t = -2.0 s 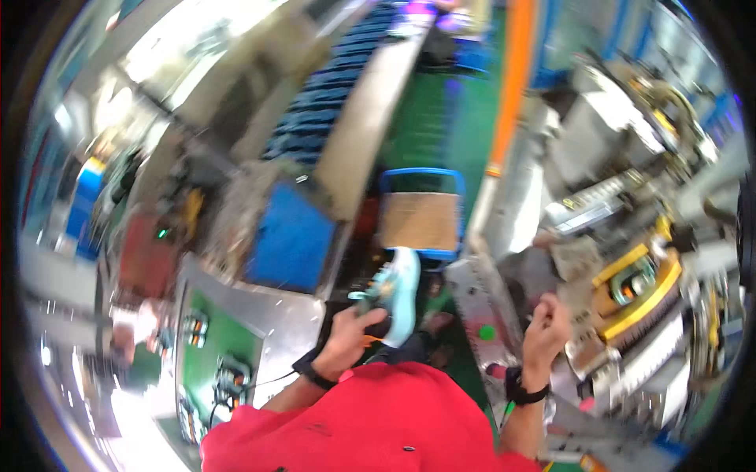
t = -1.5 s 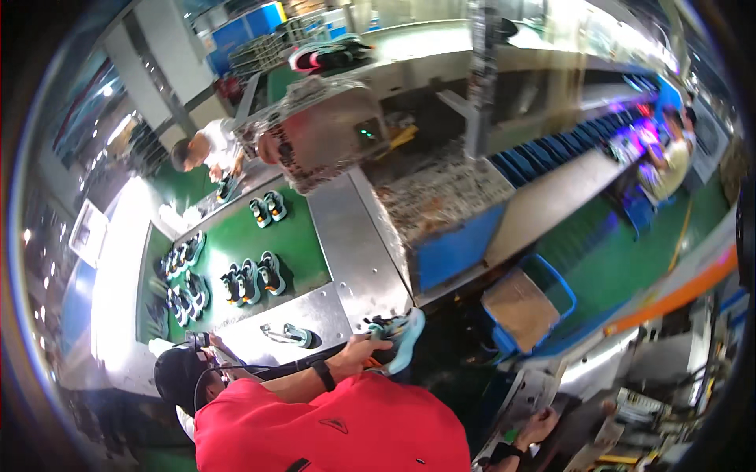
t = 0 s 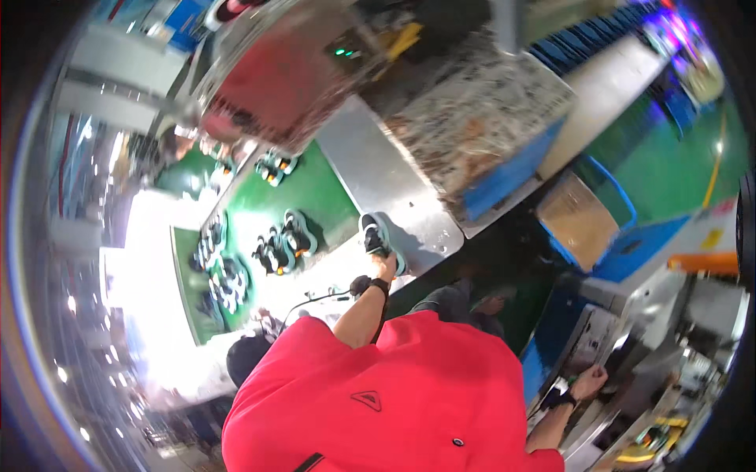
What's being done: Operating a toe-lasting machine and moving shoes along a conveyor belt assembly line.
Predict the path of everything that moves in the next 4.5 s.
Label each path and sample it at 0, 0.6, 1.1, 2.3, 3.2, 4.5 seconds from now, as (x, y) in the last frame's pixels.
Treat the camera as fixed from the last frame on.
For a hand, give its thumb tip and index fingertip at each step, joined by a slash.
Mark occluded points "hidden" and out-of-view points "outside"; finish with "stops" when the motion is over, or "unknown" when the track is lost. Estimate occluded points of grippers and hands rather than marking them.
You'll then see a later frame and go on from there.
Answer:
black and mint sneaker: (379, 241) (314, 221) (306, 211) hidden hidden (299, 224)
black and mint sneaker: hidden outside outside (586, 443) outside (618, 465)
black and mint sneaker: hidden hidden hidden hidden (627, 466) (549, 419)
left hand: (393, 251)/(377, 247) (329, 224)/(324, 229) (335, 222)/(319, 225) (574, 444)/(593, 430) (614, 456)/(633, 442) (511, 403)/(528, 387)
right hand: (599, 365)/(601, 366) outside outside outside/(597, 466) outside (568, 388)/(571, 386)

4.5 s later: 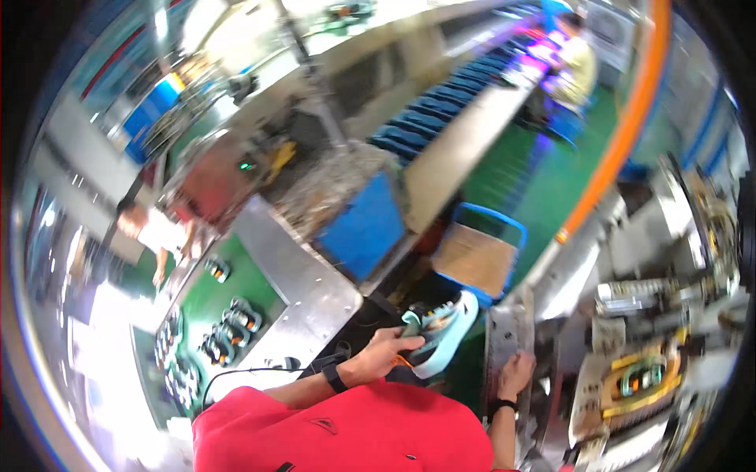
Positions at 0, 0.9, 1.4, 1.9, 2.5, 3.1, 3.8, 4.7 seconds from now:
black and mint sneaker: (439, 334) (253, 278) (231, 257) stops
black and mint sneaker: hidden (199, 118) (198, 128) (233, 107) (509, 329) outside (638, 448) (635, 396)
black and mint sneaker: hidden hidden hidden hidden hidden (633, 424) (613, 409) (458, 336)
left hand: (419, 355)/(427, 337) (255, 278)/(258, 282) (267, 265)/(263, 265) (285, 247)/(308, 251) (479, 329)/(504, 303) (620, 437)/(622, 416) (605, 404)/(603, 405) (440, 342)/(445, 347)
right hand: (517, 357)/(519, 354) (253, 84)/(230, 86) (204, 119)/(188, 127) (205, 37)/(217, 34) (502, 417)/(544, 361) outside (643, 451)/(642, 461) (521, 371)/(525, 367)

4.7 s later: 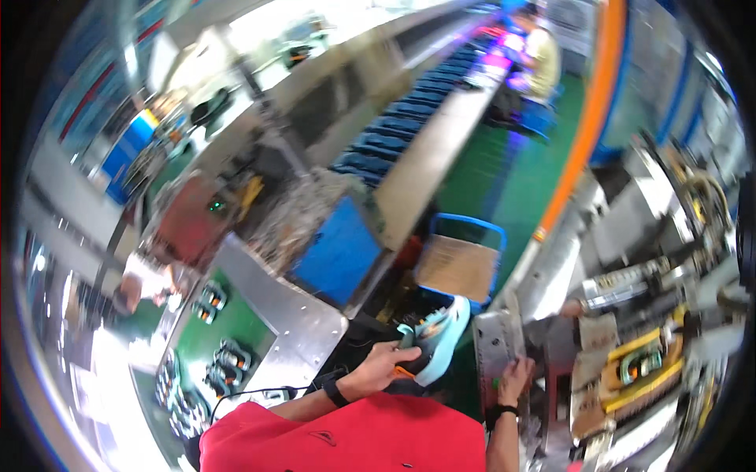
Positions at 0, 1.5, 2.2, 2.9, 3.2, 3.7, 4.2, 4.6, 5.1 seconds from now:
black and mint sneaker: (435, 340) (242, 343) hidden hidden hidden hidden hidden (241, 367) (241, 367)
black and mint sneaker: hidden (163, 157) (136, 198) outside outside hidden (648, 403) (645, 420) hidden
black and mint sneaker: hidden hidden hidden hidden (649, 440) (651, 421) (581, 372) (445, 401) (324, 408)
left hand: (417, 349)/(424, 353) (260, 339)/(247, 344) (250, 299)/(262, 273) outside/(587, 448) (631, 445)/(635, 419) (641, 422)/(637, 416) (516, 384)/(524, 364) (425, 399)/(432, 392) (333, 406)/(336, 406)
right hand: (513, 363)/(517, 359) (158, 150)/(161, 139) (179, 234)/(184, 178) outside outside unknown

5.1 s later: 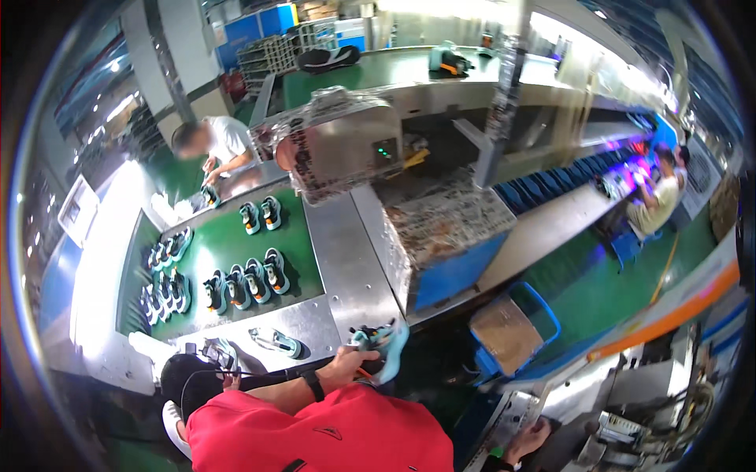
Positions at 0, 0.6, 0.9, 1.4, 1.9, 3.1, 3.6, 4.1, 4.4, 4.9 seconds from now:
black and mint sneaker: (380, 350) (297, 255) (295, 236) (294, 261) (284, 268) stops
black and mint sneaker: (449, 59) (449, 59) (450, 53) (443, 55) (440, 131) outside outside outside outside hidden
black and mint sneaker: hidden hidden hidden hidden hidden outside outside (534, 382) (493, 412) (382, 353)
left hand: (377, 353)/(376, 355) (301, 261)/(299, 264) (299, 245)/(292, 250) (308, 281)/(290, 273) (405, 200)/(452, 185) outside outside (513, 391)/(515, 382) (477, 412)/(476, 412) (375, 361)/(372, 364)
right hand: (537, 421)/(541, 418) (489, 61)/(502, 50) (472, 53)/(486, 44) (475, 57)/(476, 40) (462, 185)/(472, 124) unknown

